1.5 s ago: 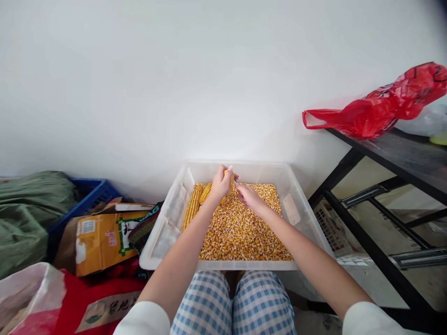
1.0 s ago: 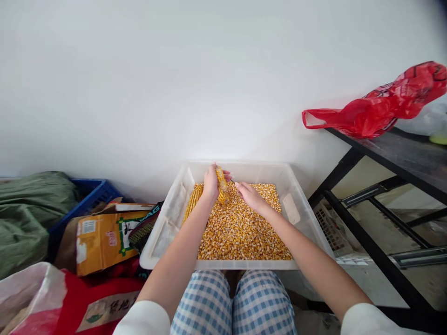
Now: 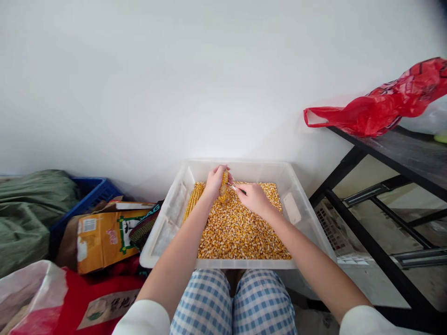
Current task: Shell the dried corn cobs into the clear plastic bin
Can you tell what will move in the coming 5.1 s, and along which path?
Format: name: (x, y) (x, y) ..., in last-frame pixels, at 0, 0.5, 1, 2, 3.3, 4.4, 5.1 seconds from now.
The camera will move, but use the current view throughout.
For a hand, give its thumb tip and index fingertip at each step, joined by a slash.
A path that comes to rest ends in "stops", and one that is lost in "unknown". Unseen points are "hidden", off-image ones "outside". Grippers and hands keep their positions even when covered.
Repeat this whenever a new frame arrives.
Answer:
partly shelled yellow corn cob: (224, 183) (226, 185) (226, 184) (224, 183) (229, 182) (233, 186) (235, 190)
green-handled screwdriver: (238, 189) (238, 188) (234, 186) (236, 187) (244, 179) stops
left hand: (228, 165)/(229, 169) (230, 167)/(232, 171) (222, 167)/(226, 170) (220, 168)/(224, 170) (226, 164)/(232, 170) (233, 169)/(241, 172) (237, 175)/(248, 182)
right hand: (236, 189)/(233, 195) (235, 190)/(236, 199) (234, 188)/(232, 195) (234, 188)/(234, 197) (236, 179)/(233, 182) (234, 185)/(241, 188) (233, 188)/(240, 190)

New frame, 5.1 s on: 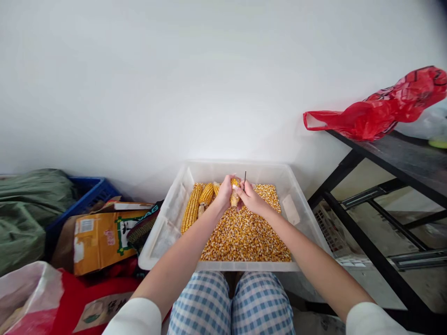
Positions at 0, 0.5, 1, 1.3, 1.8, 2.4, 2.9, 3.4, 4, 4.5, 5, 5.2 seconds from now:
partly shelled yellow corn cob: (235, 192) (239, 192) (238, 188) (252, 177) (245, 180) (245, 181) (246, 182) (246, 182) (245, 183) (242, 181) (243, 182) (244, 184)
green-handled screwdriver: (244, 181) (249, 179) (249, 178) (266, 173) (256, 174) (258, 174) (259, 174) (259, 174) (256, 173) stops
right hand: (234, 189)/(240, 191) (238, 180)/(244, 189) (241, 178)/(242, 187) (259, 167)/(257, 176) (242, 179)/(253, 180) (246, 177)/(255, 181) (248, 176)/(255, 180) (247, 175)/(254, 179) (243, 182)/(253, 180) (245, 180)/(253, 182) (243, 184)/(250, 183) (248, 174)/(251, 180)

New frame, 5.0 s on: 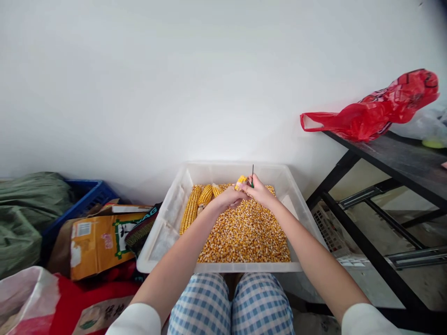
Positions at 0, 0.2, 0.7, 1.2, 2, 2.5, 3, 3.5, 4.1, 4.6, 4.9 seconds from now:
left hand: (249, 199)/(239, 196) (254, 196)/(246, 195) (251, 197)/(244, 194) (256, 193)/(252, 189) (253, 194)/(245, 194) (252, 197)/(246, 193) (251, 197)/(247, 191) (250, 196)/(246, 193) (249, 195)/(248, 192) stops
right hand: (241, 185)/(249, 185) (246, 176)/(249, 181) (240, 184)/(248, 182) (245, 177)/(253, 177) (243, 181)/(251, 181) (246, 176)/(250, 181) (246, 175)/(250, 181) (242, 179)/(251, 180) (247, 174)/(252, 179) (245, 176)/(250, 179) (243, 180)/(250, 182)

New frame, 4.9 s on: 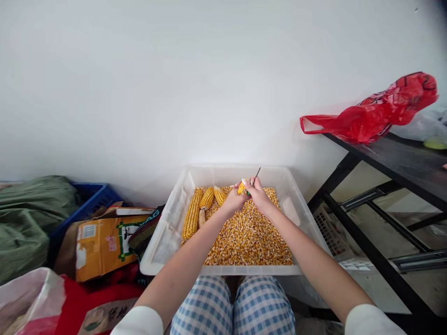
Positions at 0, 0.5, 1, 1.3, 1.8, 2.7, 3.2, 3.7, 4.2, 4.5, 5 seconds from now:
green-handled screwdriver: (254, 181) (255, 181) (255, 181) (254, 182) (255, 181) (254, 180) (254, 182) (257, 196) (260, 211) stops
right hand: (244, 183)/(251, 184) (247, 180)/(252, 186) (247, 180)/(252, 186) (245, 182)/(251, 188) (246, 179)/(251, 184) (244, 183)/(251, 184) (248, 179)/(249, 184) (243, 181)/(243, 184) (247, 180)/(248, 180) (246, 180)/(245, 176) (246, 180)/(247, 184)

